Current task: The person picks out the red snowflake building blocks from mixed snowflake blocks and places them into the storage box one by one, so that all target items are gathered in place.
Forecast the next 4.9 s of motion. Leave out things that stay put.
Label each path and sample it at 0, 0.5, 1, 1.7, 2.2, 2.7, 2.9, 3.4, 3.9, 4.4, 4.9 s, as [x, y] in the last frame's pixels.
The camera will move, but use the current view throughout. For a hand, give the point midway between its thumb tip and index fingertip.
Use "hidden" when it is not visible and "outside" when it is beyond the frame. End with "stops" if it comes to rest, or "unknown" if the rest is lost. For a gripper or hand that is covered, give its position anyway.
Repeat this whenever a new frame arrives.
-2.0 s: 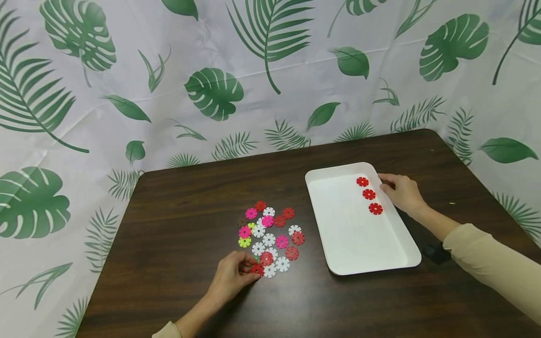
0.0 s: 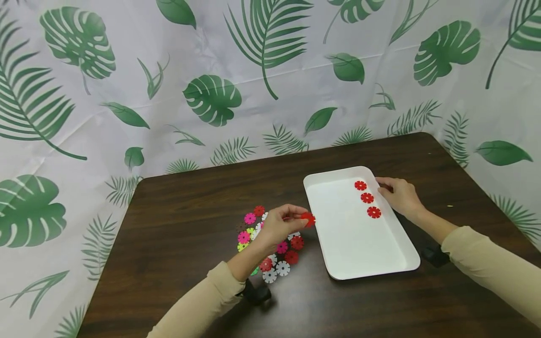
red snowflake block: [308, 220] [358, 218] [380, 224] stops
left hand: [309, 218] [360, 214] [381, 221] [384, 224] [383, 223] [382, 222] [383, 221] [384, 223] [324, 226] [282, 235] [266, 254]

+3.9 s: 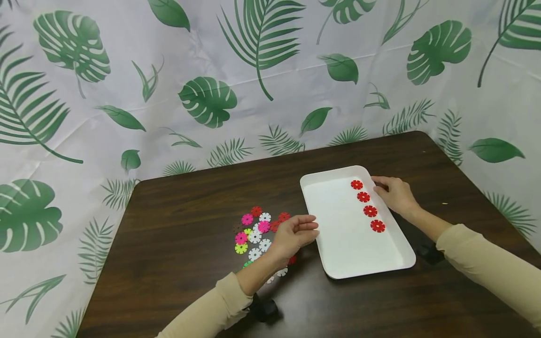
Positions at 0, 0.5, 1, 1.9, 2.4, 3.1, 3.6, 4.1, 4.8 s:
red snowflake block: [263, 264] [263, 264] [263, 264] [263, 264] [263, 263] [262, 262] [263, 261] [264, 259] [282, 238]
left hand: [320, 226] [279, 235] [263, 254] [266, 262] [266, 263] [267, 263] [266, 263] [267, 257] [286, 235]

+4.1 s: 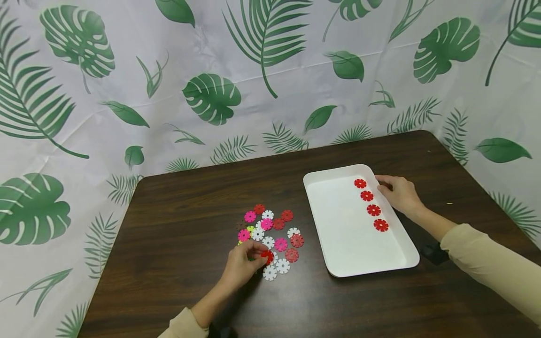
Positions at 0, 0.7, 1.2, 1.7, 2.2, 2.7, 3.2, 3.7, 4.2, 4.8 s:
red snowflake block: [267, 256] [285, 236] [336, 225] [374, 233] [392, 241] stops
left hand: [270, 255] [289, 233] [337, 224] [375, 232] [393, 238] [395, 241] [394, 239] [393, 239] [392, 237] [387, 227]

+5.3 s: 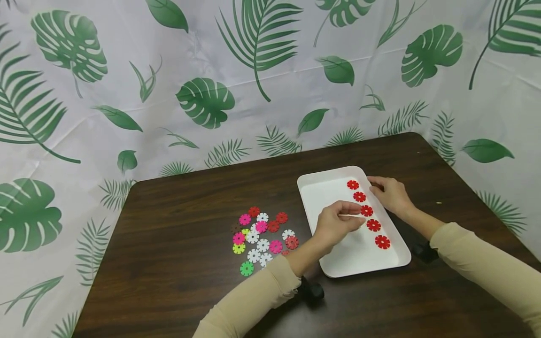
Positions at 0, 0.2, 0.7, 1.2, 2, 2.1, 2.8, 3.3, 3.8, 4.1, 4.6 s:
left hand: [365, 215] [357, 212] [328, 205] [302, 204] [262, 205] [258, 206] stops

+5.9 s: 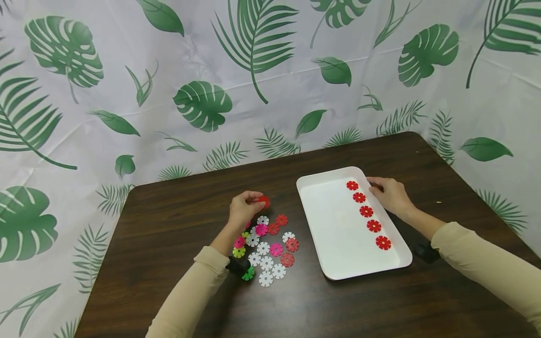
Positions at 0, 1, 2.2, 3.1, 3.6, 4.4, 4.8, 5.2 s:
red snowflake block: [263, 202] [334, 183] [335, 187] stops
left hand: [267, 200] [336, 180] [337, 186] [334, 186] [331, 183] [314, 181] [290, 201] [279, 215]

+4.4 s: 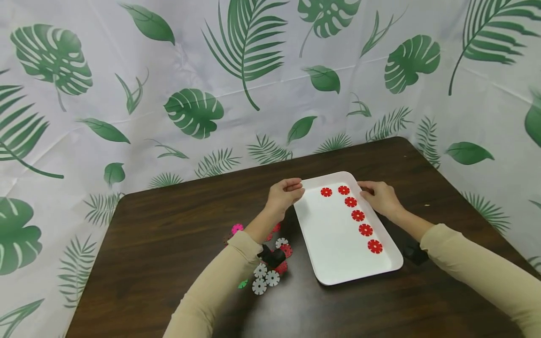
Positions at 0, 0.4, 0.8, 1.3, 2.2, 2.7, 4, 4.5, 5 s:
red snowflake block: [266, 235] [266, 235] [266, 235] [266, 235] [266, 234] [266, 234] [268, 233] [286, 213] [328, 198]
left hand: [305, 186] [283, 206] [272, 220] [269, 232] [270, 234] [270, 234] [271, 233] [290, 210] [330, 195]

